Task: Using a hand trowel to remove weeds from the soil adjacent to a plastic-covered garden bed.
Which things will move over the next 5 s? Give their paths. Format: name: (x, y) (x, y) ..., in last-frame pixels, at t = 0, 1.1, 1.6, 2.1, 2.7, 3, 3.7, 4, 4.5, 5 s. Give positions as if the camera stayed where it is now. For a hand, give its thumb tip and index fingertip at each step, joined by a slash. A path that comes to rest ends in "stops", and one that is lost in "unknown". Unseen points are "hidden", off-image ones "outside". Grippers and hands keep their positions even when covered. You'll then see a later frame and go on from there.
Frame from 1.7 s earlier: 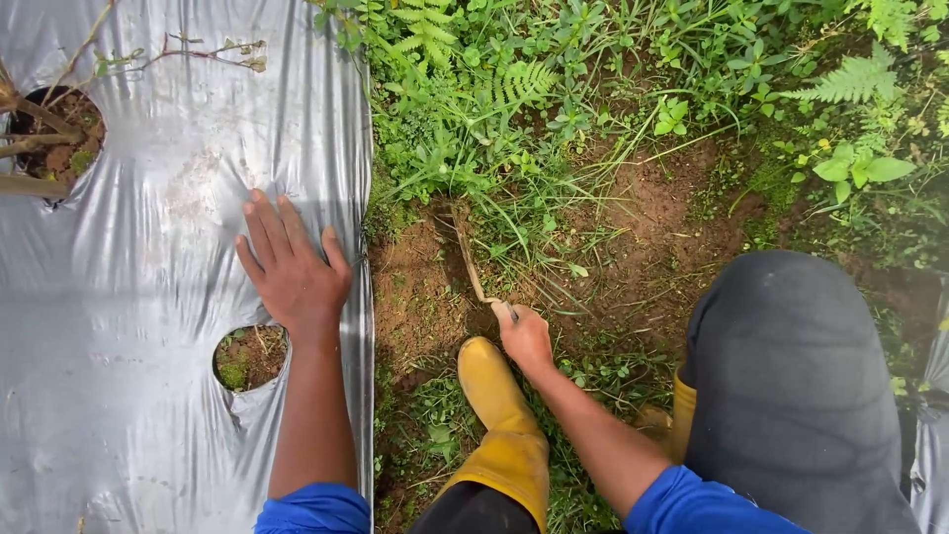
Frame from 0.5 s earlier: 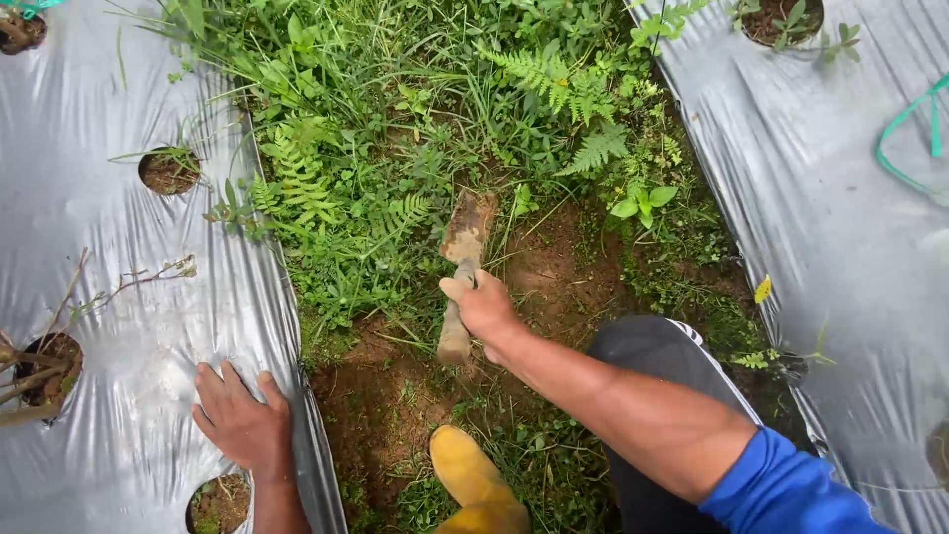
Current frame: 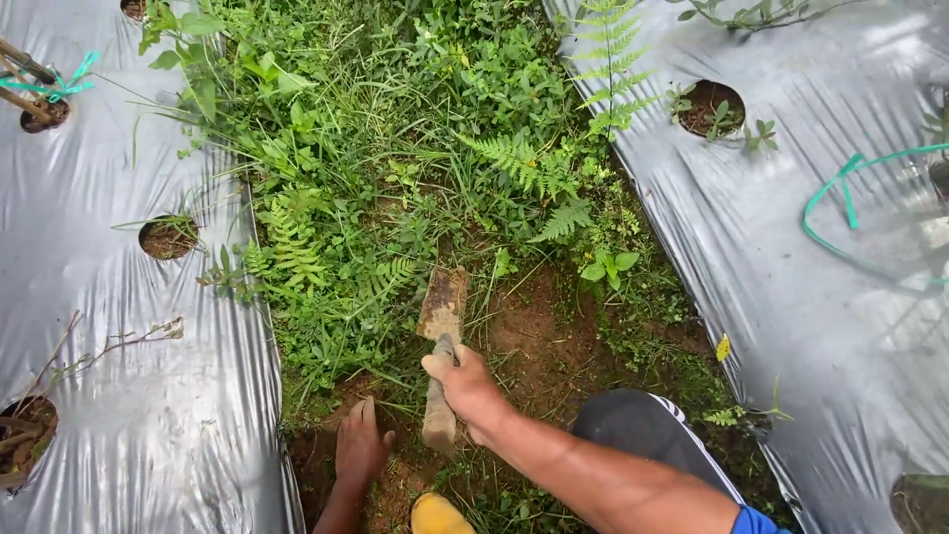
hand trowel with wooden handle: (443, 341) (494, 326) (493, 325) (495, 331) (489, 334) (491, 335) (482, 339) (478, 338) (469, 343) (457, 353)
tuft of long grass: (400, 403) (397, 388) (400, 390) (389, 404) (398, 422) (393, 418) (378, 428) (379, 430) (372, 432) (411, 484)
left hand: (392, 435)/(368, 396) (359, 408)/(370, 393) (357, 433)/(363, 400) (357, 424)/(355, 412) (386, 426)/(371, 393) (369, 413)/(362, 413) (359, 397)/(360, 432) (360, 408)/(359, 430) (360, 407)/(361, 431) (416, 435)/(409, 446)
right hand: (427, 357)/(438, 350) (485, 343)/(503, 330) (485, 345)/(495, 332) (493, 351)/(499, 335) (487, 353)/(509, 339) (493, 357)/(505, 339) (479, 360)/(488, 343) (477, 360)/(484, 342) (468, 362)/(480, 346) (456, 372)/(458, 359)

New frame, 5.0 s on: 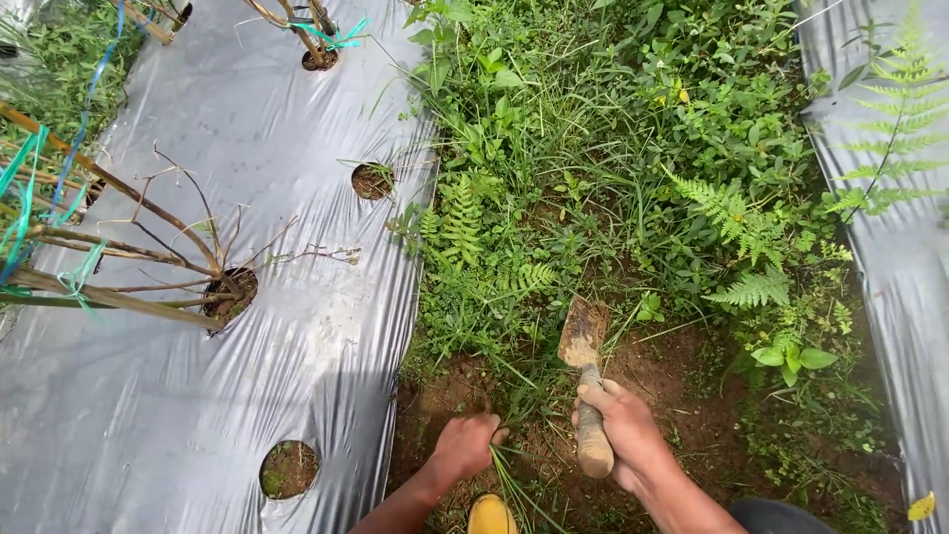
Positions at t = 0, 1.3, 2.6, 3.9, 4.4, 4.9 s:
hand trowel with wooden handle: (587, 372) (576, 368) (527, 368) (535, 362) (524, 333) (511, 333)
tuft of long grass: (507, 475) outside hidden hidden hidden hidden
left hand: (506, 431)/(494, 438) outside/(591, 521) outside unknown
right hand: (583, 390)/(583, 379) (569, 392)/(567, 378) (523, 379)/(527, 379) (534, 375)/(538, 372) (528, 388)/(524, 356) (514, 365)/(516, 359)

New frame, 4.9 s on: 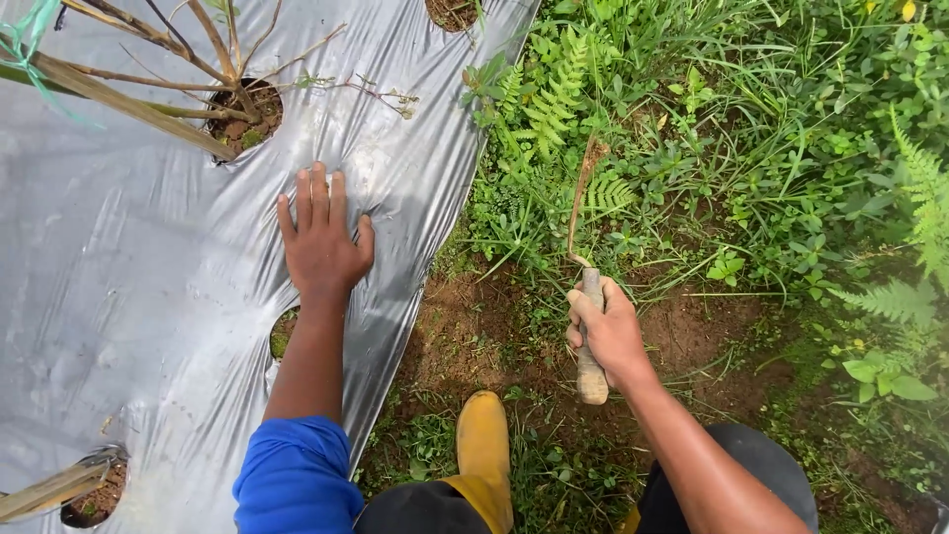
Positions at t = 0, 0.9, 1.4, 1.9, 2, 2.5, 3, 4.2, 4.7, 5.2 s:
hand trowel with wooden handle: (578, 260) (482, 277) (489, 261) (489, 284) (489, 292) (477, 282) (488, 282) (483, 250) (494, 257) (545, 299)
right hand: (573, 296)/(575, 289) (489, 287)/(482, 304) (497, 273)/(487, 292) (491, 298)/(498, 307) (488, 304)/(497, 312) (477, 296)/(487, 300) (489, 295)/(496, 305) (484, 261)/(493, 269) (500, 273)/(504, 282) (546, 313)/(529, 335)

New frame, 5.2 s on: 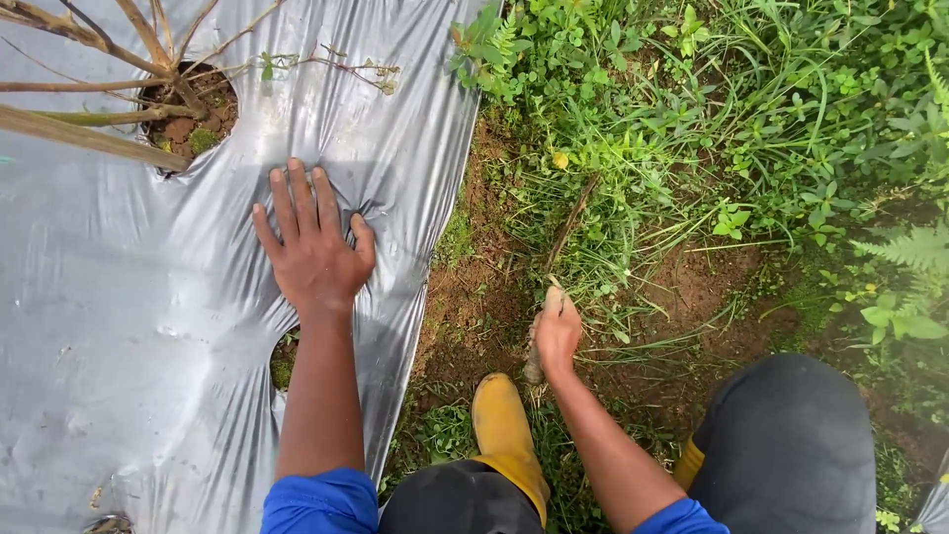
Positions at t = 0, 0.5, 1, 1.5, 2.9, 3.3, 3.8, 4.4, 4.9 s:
hand trowel with wooden handle: (552, 274) (496, 239) (492, 234) (497, 231) (551, 299) (505, 268) (505, 265) (495, 272) (506, 263)
right hand: (554, 290)/(538, 313) (508, 257)/(507, 270) (493, 244)/(502, 252) (494, 251)/(504, 260) (559, 311)/(561, 317) (507, 286)/(521, 291) (513, 283)/(513, 299) (505, 289)/(510, 300) (515, 282)/(514, 299)

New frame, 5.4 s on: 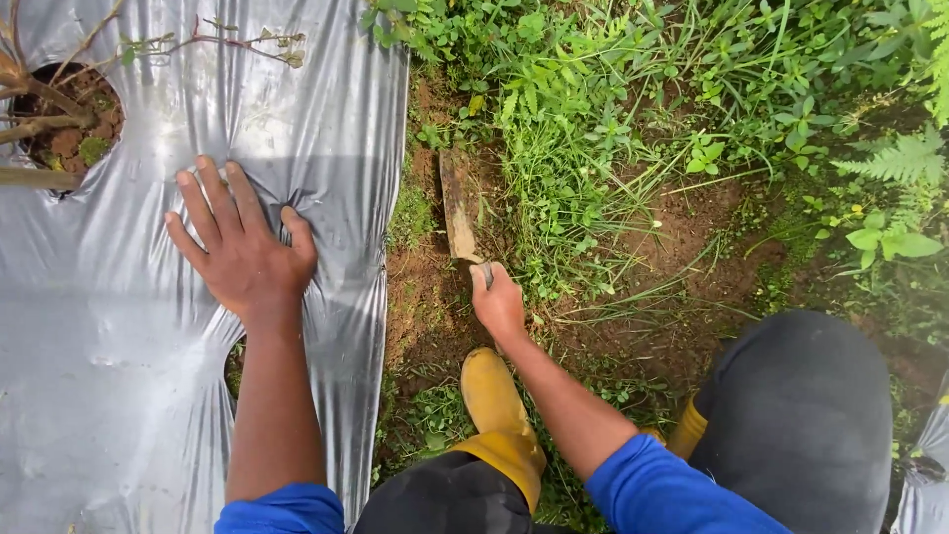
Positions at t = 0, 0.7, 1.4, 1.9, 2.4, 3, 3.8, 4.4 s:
hand trowel with wooden handle: (469, 257) (491, 235) (476, 240) (496, 292) (504, 243) (526, 262) (570, 267) (567, 266)
right hand: (480, 271)/(480, 284) (502, 247)/(503, 265) (488, 255)/(487, 271) (508, 301)/(511, 306) (515, 257)/(509, 275) (534, 279)/(534, 295) (576, 282)/(572, 290) (574, 283)/(575, 291)

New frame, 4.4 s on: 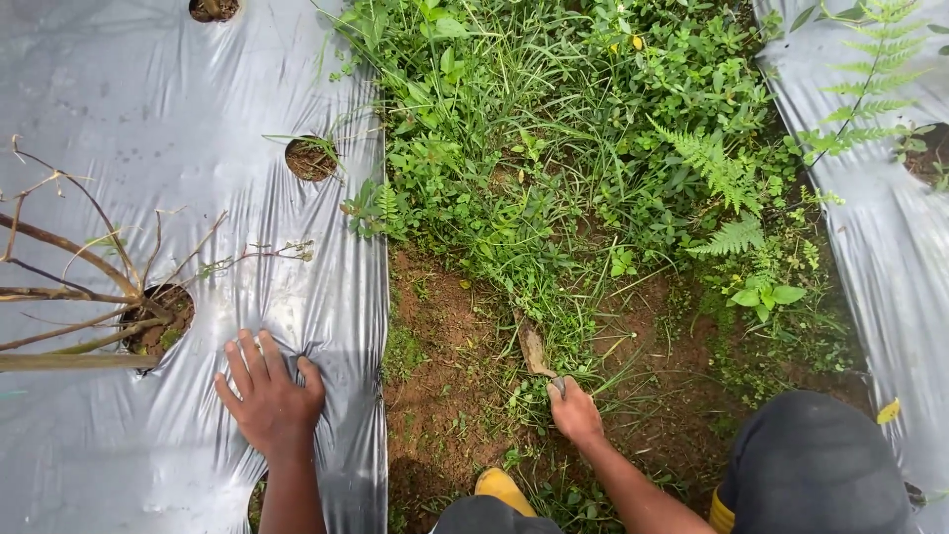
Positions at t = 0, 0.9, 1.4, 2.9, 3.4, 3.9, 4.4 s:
hand trowel with wooden handle: (543, 372) (544, 372) (543, 373) (571, 391) stops
right hand: (552, 386)/(556, 395) (552, 385)/(557, 398) (550, 385)/(556, 398) (593, 423)/(602, 426) (598, 418)/(601, 426) (593, 435)/(599, 424) (589, 435)/(598, 426)

